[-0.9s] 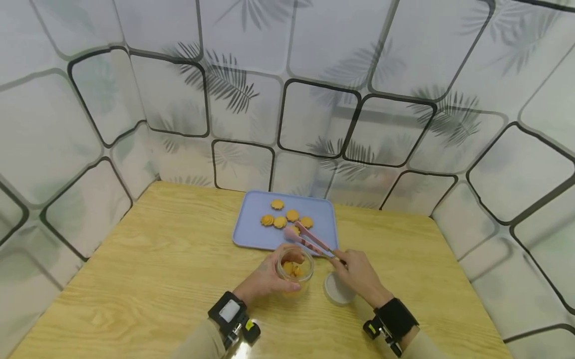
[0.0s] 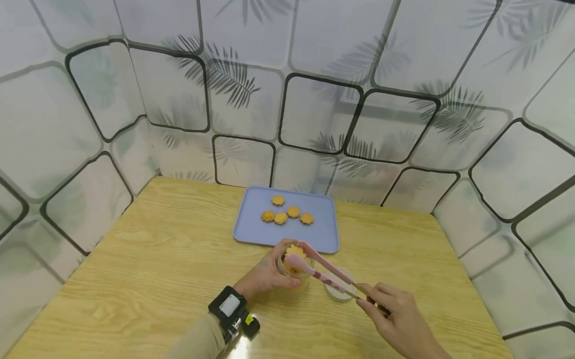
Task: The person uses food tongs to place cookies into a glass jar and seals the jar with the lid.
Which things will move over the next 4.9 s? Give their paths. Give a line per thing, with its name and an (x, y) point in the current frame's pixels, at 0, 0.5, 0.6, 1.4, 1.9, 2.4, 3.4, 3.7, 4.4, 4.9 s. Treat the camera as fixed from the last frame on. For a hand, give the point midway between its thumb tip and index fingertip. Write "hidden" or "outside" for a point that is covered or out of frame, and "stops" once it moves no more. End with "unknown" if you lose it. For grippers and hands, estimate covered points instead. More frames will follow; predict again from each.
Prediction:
pink food tongs: (331, 277) (330, 277) (330, 277) (350, 244) (335, 237) (327, 229) (337, 277) (335, 280) (335, 279) (325, 232)
flower-shaped cookie: (306, 218) (306, 218) (306, 218) (306, 218) (306, 218) (308, 217) (297, 251) (295, 255) hidden hidden
right hand: (356, 293) (353, 294) (353, 294) (364, 262) (349, 248) (340, 246) (363, 293) (360, 296) (360, 295) (341, 245)

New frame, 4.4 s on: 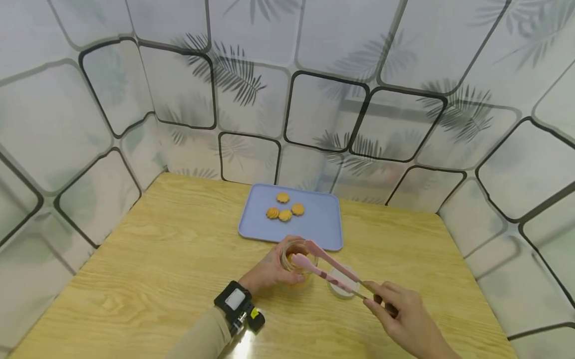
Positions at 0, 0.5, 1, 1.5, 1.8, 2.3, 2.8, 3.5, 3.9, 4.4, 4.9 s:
pink food tongs: (339, 275) (329, 229) (320, 222) (319, 221) (323, 226) (336, 238) (343, 268) (338, 272) (337, 233) (310, 224) (306, 226)
flower-shaped cookie: (298, 209) (298, 209) (298, 209) (298, 208) (302, 212) (304, 216) (302, 247) hidden hidden hidden hidden
right hand: (363, 292) (345, 243) (333, 235) (332, 231) (339, 237) (357, 257) (369, 284) (362, 287) (354, 250) (324, 237) (324, 242)

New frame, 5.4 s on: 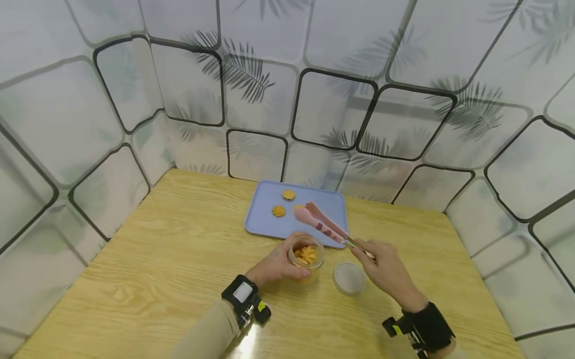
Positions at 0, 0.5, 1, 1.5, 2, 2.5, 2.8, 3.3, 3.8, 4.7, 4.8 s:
pink food tongs: (330, 228) (346, 269) (344, 269) (348, 248) (308, 220) (298, 219) (298, 219) (315, 228) (344, 252) (357, 273) (360, 260)
flower-shaped cookie: (302, 209) (304, 247) (303, 246) hidden hidden hidden hidden hidden hidden hidden hidden
flower-shaped cookie: (279, 211) (279, 211) (279, 211) (279, 211) (279, 211) (279, 211) (281, 210) (292, 213) (307, 230) hidden hidden
right hand: (351, 246) (371, 285) (370, 285) (367, 266) (326, 237) (314, 234) (315, 235) (334, 243) (366, 270) (379, 286) (380, 275)

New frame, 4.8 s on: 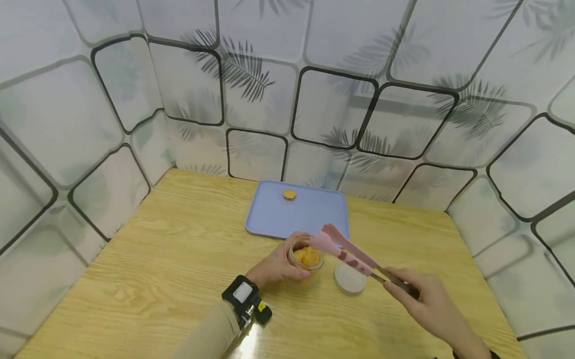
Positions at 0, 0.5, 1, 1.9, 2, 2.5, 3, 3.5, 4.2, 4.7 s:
pink food tongs: (360, 260) (319, 205) (309, 205) (345, 231) (352, 246) (349, 266) (357, 258) (388, 241) (385, 245) (390, 257)
flower-shaped cookie: (289, 194) (289, 194) (291, 194) (309, 211) (311, 224) (306, 245) hidden hidden hidden hidden
right hand: (380, 276) (334, 218) (322, 214) (366, 253) (373, 264) (375, 283) (380, 277) (400, 263) (397, 264) (343, 273)

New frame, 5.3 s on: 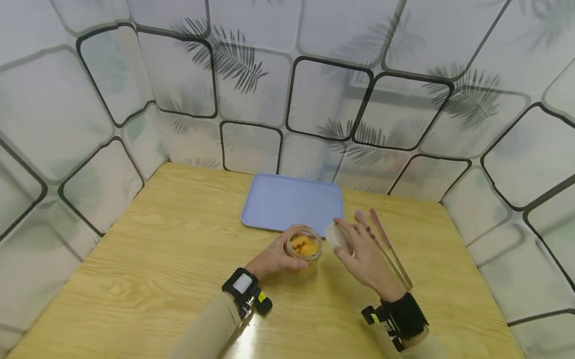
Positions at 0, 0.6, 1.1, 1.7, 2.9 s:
round white jar lid: (339, 237) (305, 242) stops
right hand: (333, 234) (298, 241) (293, 243) (297, 236) (291, 235)

